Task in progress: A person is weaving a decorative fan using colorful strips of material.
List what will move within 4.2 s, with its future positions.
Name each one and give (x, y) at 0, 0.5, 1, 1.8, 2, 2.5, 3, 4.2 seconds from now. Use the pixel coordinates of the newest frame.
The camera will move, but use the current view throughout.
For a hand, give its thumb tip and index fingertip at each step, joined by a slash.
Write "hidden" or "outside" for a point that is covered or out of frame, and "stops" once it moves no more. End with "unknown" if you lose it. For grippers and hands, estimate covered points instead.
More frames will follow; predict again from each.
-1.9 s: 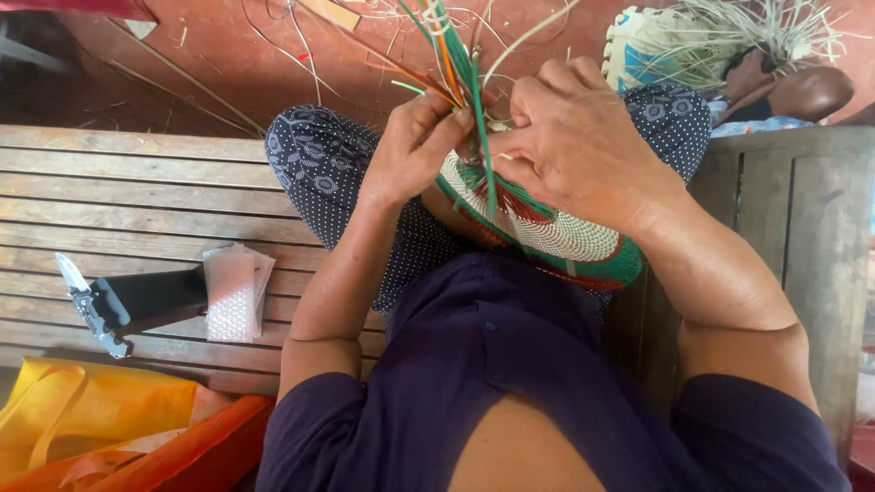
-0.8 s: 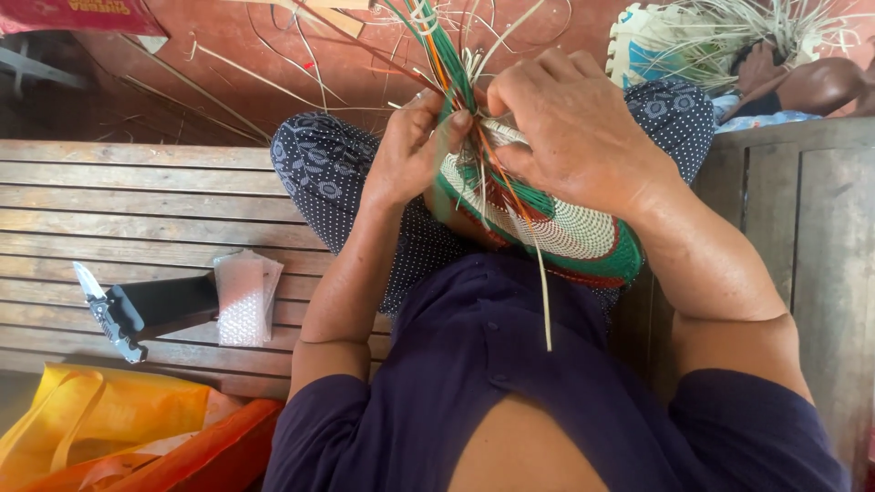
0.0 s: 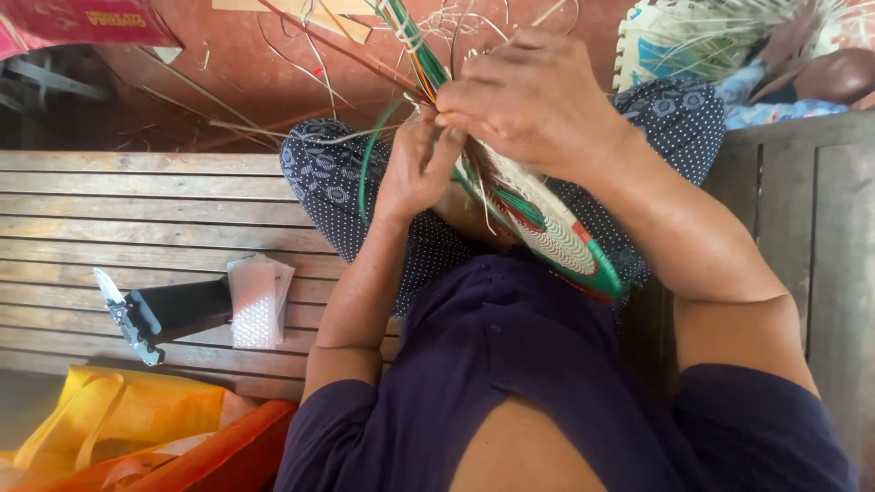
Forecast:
woven green, red and cream fan: (526, 208) (515, 208) stops
left hand: (455, 127)/(439, 158) (450, 132)/(450, 143) (452, 129)/(432, 158) (451, 125)/(444, 142) (452, 127)/(450, 137) (449, 136)/(456, 139) (449, 132)/(438, 156) (453, 131)/(455, 141)
right hand: (433, 105)/(452, 104) (470, 99)/(433, 76) (460, 105)/(464, 113) (446, 89)/(449, 99) (448, 93)/(454, 112) (448, 102)/(456, 119) (459, 93)/(466, 100) (450, 126)/(443, 124)

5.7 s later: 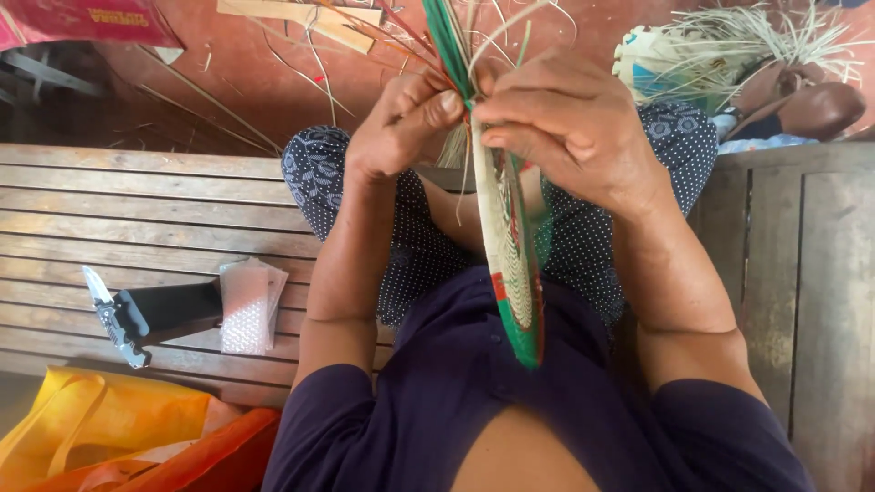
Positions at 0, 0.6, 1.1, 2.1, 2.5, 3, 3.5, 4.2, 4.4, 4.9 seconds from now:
woven green, red and cream fan: (506, 225) (530, 213) (543, 216) (536, 218) (534, 211) (536, 208) (538, 208) (524, 201) (481, 184) (467, 189)
left hand: (464, 104)/(477, 123) (501, 98)/(500, 122) (511, 100)/(537, 95) (498, 120)/(512, 129) (495, 116)/(518, 105) (498, 113)/(496, 141) (495, 109)/(505, 118) (497, 88)/(503, 105) (429, 42)/(441, 60) (458, 102)/(450, 110)
right hand: (482, 134)/(478, 110) (509, 94)/(509, 87) (518, 158)/(517, 161) (528, 138)/(537, 114) (546, 162)/(553, 171) (532, 119)/(517, 108) (503, 115)/(509, 115) (462, 62)/(483, 69) (462, 122)/(482, 131) (507, 89)/(507, 49)

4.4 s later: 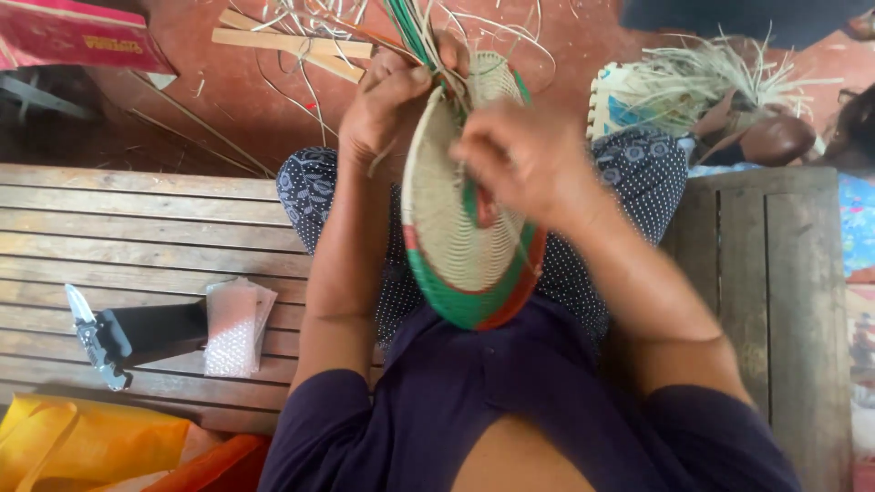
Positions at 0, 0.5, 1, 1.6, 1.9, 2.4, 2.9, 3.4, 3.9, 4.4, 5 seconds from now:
left hand: (429, 73)/(439, 90) (454, 127)/(446, 135) (458, 149)/(416, 173) (463, 143)/(435, 164) (464, 143)/(439, 165) (461, 138)/(429, 161) (456, 134)/(474, 134) (464, 140)/(435, 164) (469, 149)/(448, 166) (462, 131)/(421, 148) (449, 131)/(441, 151)
right hand: (457, 145)/(476, 154) (499, 116)/(498, 81) (487, 138)/(499, 139) (490, 115)/(495, 115) (453, 129)/(452, 125) (465, 176)/(466, 165) (458, 168)/(458, 164) (477, 172)/(483, 179) (458, 130)/(461, 159) (487, 87)/(471, 79) (449, 139)/(455, 143)

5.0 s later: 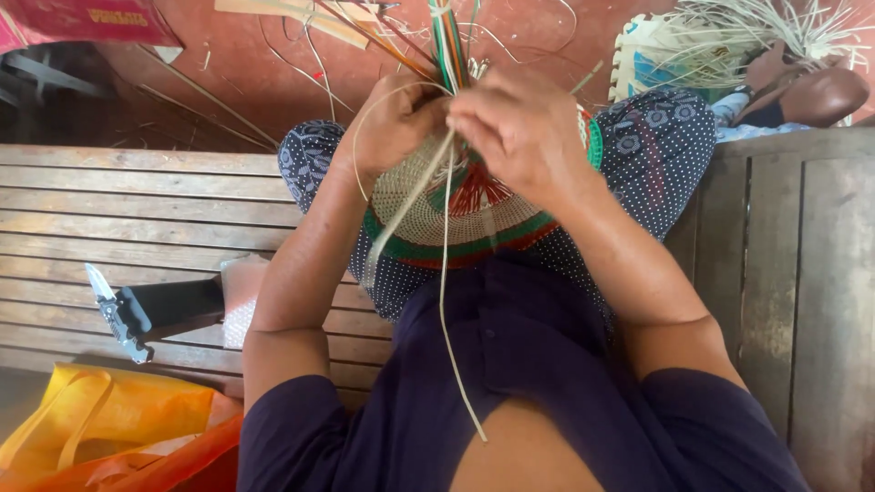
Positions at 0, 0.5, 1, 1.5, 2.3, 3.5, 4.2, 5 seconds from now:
woven green, red and cream fan: (479, 182) (479, 180) (486, 187) (484, 184) (485, 184) (485, 183) (501, 196) (527, 222)
left hand: (453, 102)/(445, 125) (454, 110)/(445, 138) (452, 118)/(420, 142) (455, 116)/(450, 151) (453, 115)/(419, 149) (450, 110)/(410, 141) (473, 136)/(493, 132) (467, 156)/(482, 157)
right hand: (450, 113)/(457, 117) (479, 155)/(463, 154) (461, 125)/(443, 117) (477, 95)/(461, 58) (458, 107)/(461, 108) (463, 109)/(467, 111) (552, 157)/(534, 144) (496, 149)/(506, 132)

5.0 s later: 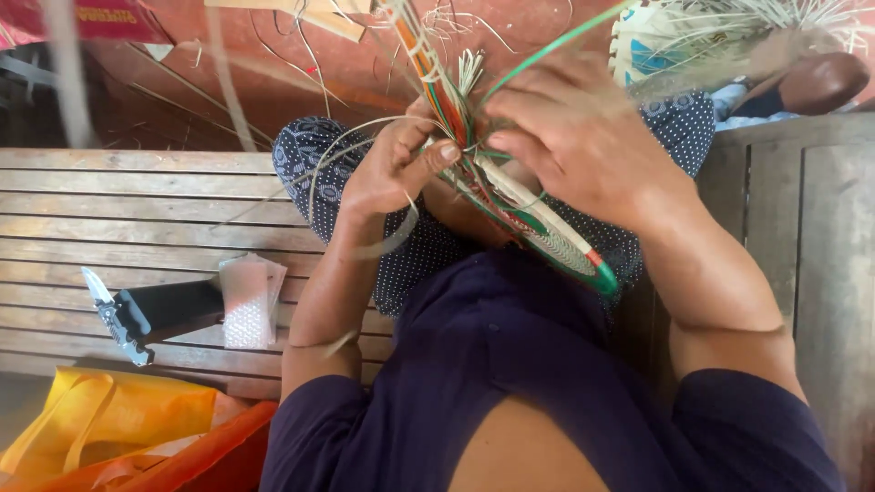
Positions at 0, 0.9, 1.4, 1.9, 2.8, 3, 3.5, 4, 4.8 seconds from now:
woven green, red and cream fan: (520, 212) (520, 212) (514, 205) (506, 203) (510, 196) (514, 195) (517, 201) (512, 205) (501, 210)
left hand: (458, 146)/(474, 146) (454, 146)/(467, 143) (467, 125)/(433, 152) (469, 120)/(455, 146) (467, 117)/(464, 138) (471, 123)/(463, 135) (464, 124)/(426, 153) (454, 124)/(469, 115) (436, 143)/(451, 125)
right hand: (486, 137)/(497, 120) (489, 110)/(482, 126) (500, 129)/(522, 119) (457, 142)/(471, 144) (471, 109)/(460, 117) (464, 75)/(443, 97) (497, 92)/(487, 91) (461, 119)/(459, 106) (459, 194)/(472, 189)

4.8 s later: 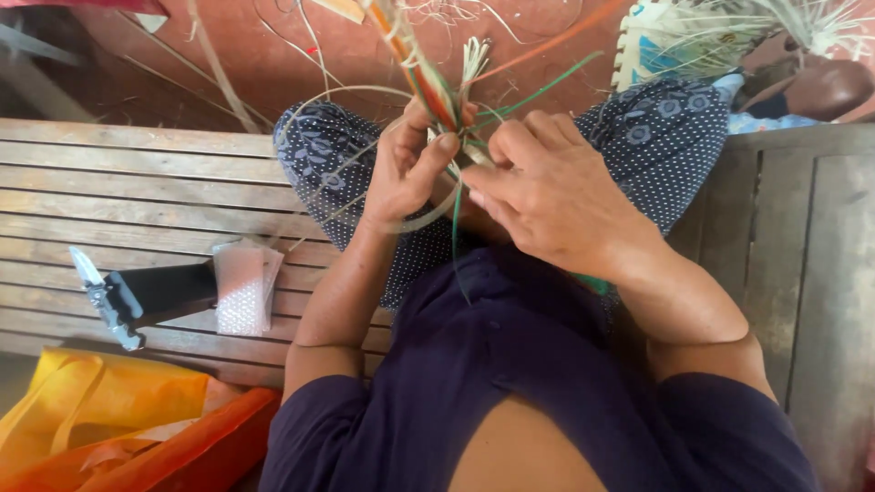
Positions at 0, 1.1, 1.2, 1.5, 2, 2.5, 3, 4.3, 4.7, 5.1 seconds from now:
woven green, red and cream fan: (517, 208) (502, 210) (502, 211) (502, 209) (497, 206) (508, 192) (523, 197) (531, 197) stops
left hand: (453, 136)/(468, 117) (431, 154)/(444, 147) (427, 157)/(450, 146) (431, 144)/(448, 118) (425, 133)/(440, 115) (475, 90)/(502, 80) (495, 101)/(519, 80) (491, 97)/(509, 90) (494, 95)/(498, 104) (496, 97)/(506, 94)
right hand: (474, 190)/(488, 185) (468, 163)/(479, 167) (471, 160)/(461, 168) (469, 152)/(445, 144) (482, 152)/(466, 147) (508, 83)/(509, 65) (548, 57)/(548, 69) (517, 118)/(519, 118) (522, 113)/(517, 118) (518, 43)/(505, 63)

